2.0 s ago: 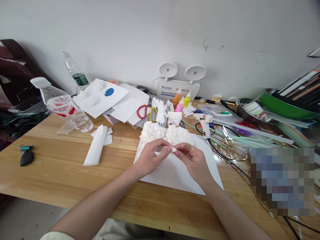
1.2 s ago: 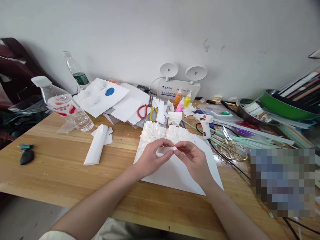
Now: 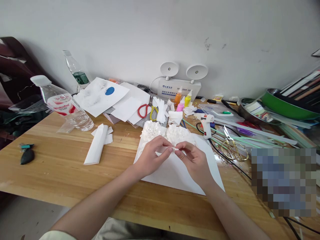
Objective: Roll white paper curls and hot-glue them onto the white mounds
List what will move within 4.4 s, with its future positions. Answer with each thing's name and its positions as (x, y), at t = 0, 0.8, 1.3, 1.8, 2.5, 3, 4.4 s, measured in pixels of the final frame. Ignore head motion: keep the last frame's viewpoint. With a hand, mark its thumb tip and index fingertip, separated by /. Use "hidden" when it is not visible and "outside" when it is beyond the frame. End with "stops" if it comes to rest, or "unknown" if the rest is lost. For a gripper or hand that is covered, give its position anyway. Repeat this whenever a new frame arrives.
left hand: (171, 148)/(173, 150) (172, 148)/(174, 150) (171, 149)/(175, 150) (171, 153)/(179, 145) (170, 148)/(172, 150) (171, 151)/(176, 150) (172, 148)/(172, 150)

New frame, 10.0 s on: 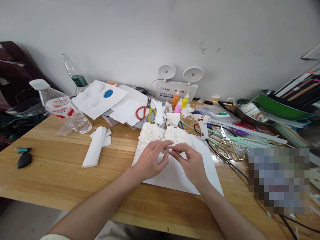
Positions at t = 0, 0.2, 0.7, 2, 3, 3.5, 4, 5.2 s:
left hand: (167, 155)/(173, 144) (169, 150)/(171, 143) (169, 150)/(170, 151) (169, 148)/(169, 150) (171, 149)/(172, 151) (169, 148)/(171, 148) (171, 149)/(174, 149) (171, 154)/(171, 154)

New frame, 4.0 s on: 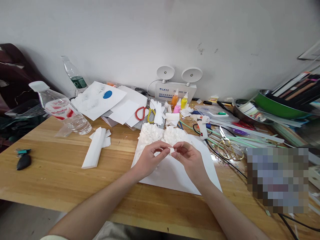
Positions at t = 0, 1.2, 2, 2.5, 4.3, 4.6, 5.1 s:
small white paper curl: (171, 151) (172, 150) (171, 148) (165, 147) (165, 143) stops
white hot glue gun: (202, 123) (202, 123) (202, 123) (202, 121) (206, 154) (204, 154) (206, 152)
left hand: (170, 149)/(173, 150) (170, 154)/(170, 154) (169, 150)/(167, 151) (167, 148)/(165, 149) stops
right hand: (172, 153)/(175, 148) (174, 153)/(174, 152) (178, 149)/(177, 147) (198, 128)/(203, 129) (191, 162)/(189, 161) (190, 164)/(192, 167) (193, 162)/(197, 167)

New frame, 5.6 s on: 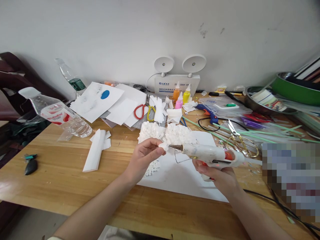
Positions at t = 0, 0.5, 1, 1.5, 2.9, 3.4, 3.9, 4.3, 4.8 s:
small white paper curl: (164, 147) (164, 145) (163, 145) (164, 146) (164, 148) (165, 151) (165, 152) stops
white hot glue gun: (211, 155) (210, 157) (210, 157) (210, 156) (211, 156) (211, 156) (211, 156) (211, 157) (217, 143)
left hand: (163, 148)/(162, 148) (162, 148)/(162, 147) (162, 147)/(162, 146) (162, 147)/(161, 147) (162, 150)/(162, 150) (163, 153)/(163, 151) (163, 154)/(164, 155) stops
right hand: (197, 165)/(202, 170) (195, 167)/(199, 171) (195, 167)/(201, 173) (196, 167)/(202, 172) (196, 166)/(200, 169) (195, 166)/(200, 169) (195, 165)/(198, 169) (195, 166)/(199, 171) (201, 146)/(199, 145)

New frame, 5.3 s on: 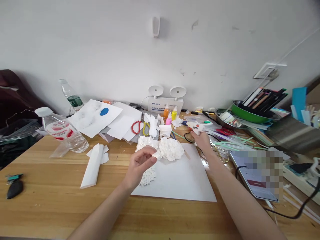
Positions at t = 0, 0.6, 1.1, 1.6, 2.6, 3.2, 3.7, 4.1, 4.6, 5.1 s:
small white paper curl: (157, 155) (145, 143) (140, 160) (143, 161) (142, 161) stops
white hot glue gun: (197, 127) (194, 132) stops
left hand: (155, 157)/(156, 158) (145, 146)/(146, 145) (135, 163)/(139, 165) (136, 161)/(140, 165) (136, 161)/(141, 163) (137, 165)/(140, 164) (141, 164)/(143, 164) (139, 165)/(140, 163) stops
right hand: (192, 132)/(194, 133) (194, 138)/(202, 135) (201, 140)/(209, 135) (207, 140)/(210, 137) stops

